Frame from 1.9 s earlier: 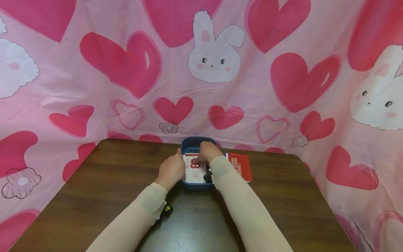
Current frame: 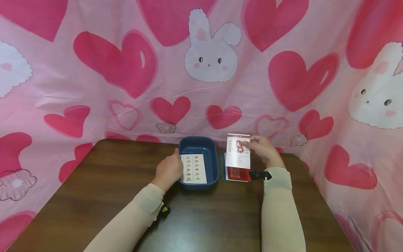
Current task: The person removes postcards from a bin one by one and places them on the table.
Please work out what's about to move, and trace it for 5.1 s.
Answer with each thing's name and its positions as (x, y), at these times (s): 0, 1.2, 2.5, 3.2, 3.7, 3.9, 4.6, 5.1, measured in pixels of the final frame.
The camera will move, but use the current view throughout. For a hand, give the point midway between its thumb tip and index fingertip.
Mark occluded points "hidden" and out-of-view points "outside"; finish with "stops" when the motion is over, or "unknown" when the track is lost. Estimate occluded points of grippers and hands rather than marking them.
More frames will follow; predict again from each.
white postcard with red round emblem: (238, 151) (241, 172) stops
right hand: (245, 144) (248, 162) (249, 159) (229, 148) (209, 143) (201, 143) (196, 160) (196, 162)

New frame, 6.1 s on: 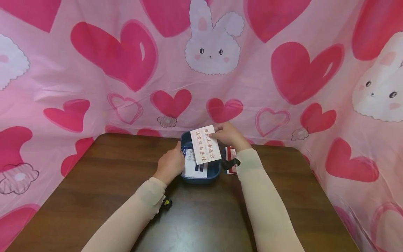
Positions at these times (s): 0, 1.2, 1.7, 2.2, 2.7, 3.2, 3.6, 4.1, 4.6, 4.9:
cream postcard with red calligraphy: (205, 145) (245, 149) (244, 155) (243, 158) (241, 159) (235, 160) stops
right hand: (211, 137) (251, 142) (252, 151) (251, 155) (251, 155) (246, 143) (219, 142) (200, 150) (196, 159) (199, 157)

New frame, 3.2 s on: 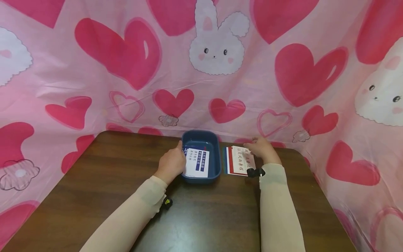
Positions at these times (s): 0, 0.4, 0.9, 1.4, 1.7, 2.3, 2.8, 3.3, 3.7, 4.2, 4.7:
white postcard with blue text bars: (196, 163) (196, 163) (196, 163) (197, 164) (195, 161) (195, 157) (204, 153) (221, 143) (242, 146) (249, 157) (247, 159)
right hand: (248, 144) (221, 143) (201, 150) (197, 159) (201, 157) (202, 145) (206, 138) (227, 132) (249, 138) (256, 150) (254, 155)

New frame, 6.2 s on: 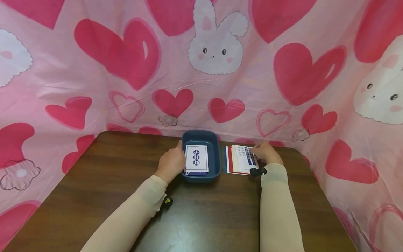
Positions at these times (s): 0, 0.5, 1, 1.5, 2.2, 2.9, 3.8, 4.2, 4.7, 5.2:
white postcard with blue emblem and border: (197, 158) (197, 158) (197, 158) (197, 158) (196, 159) (197, 149) (227, 142) (245, 141) (253, 152) (251, 156)
right hand: (253, 153) (238, 143) (208, 141) (198, 147) (199, 153) (199, 139) (232, 135) (251, 136) (259, 147) (257, 154)

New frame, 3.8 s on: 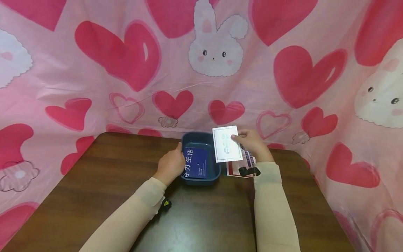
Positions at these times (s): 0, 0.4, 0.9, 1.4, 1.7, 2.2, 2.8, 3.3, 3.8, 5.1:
white postcard with blue emblem and border: (227, 144) (245, 144) (253, 155) (250, 159) (249, 161) (248, 161) (246, 163) (242, 164) stops
right hand: (232, 137) (251, 139) (259, 150) (256, 157) (258, 160) (257, 160) (255, 162) (246, 150) (217, 139) (198, 153)

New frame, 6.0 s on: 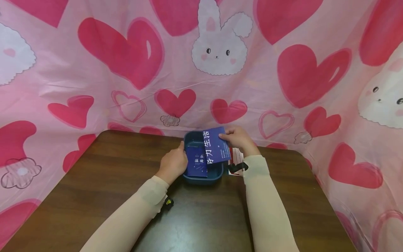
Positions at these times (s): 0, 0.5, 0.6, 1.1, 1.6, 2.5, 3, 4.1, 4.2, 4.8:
dark blue postcard with large white characters: (217, 146) (239, 145) (242, 146) (255, 151) (254, 160) (252, 161) stops
right hand: (220, 137) (243, 139) (247, 140) (260, 145) (258, 154) (260, 159) (259, 159) (233, 145) (229, 144) (200, 147)

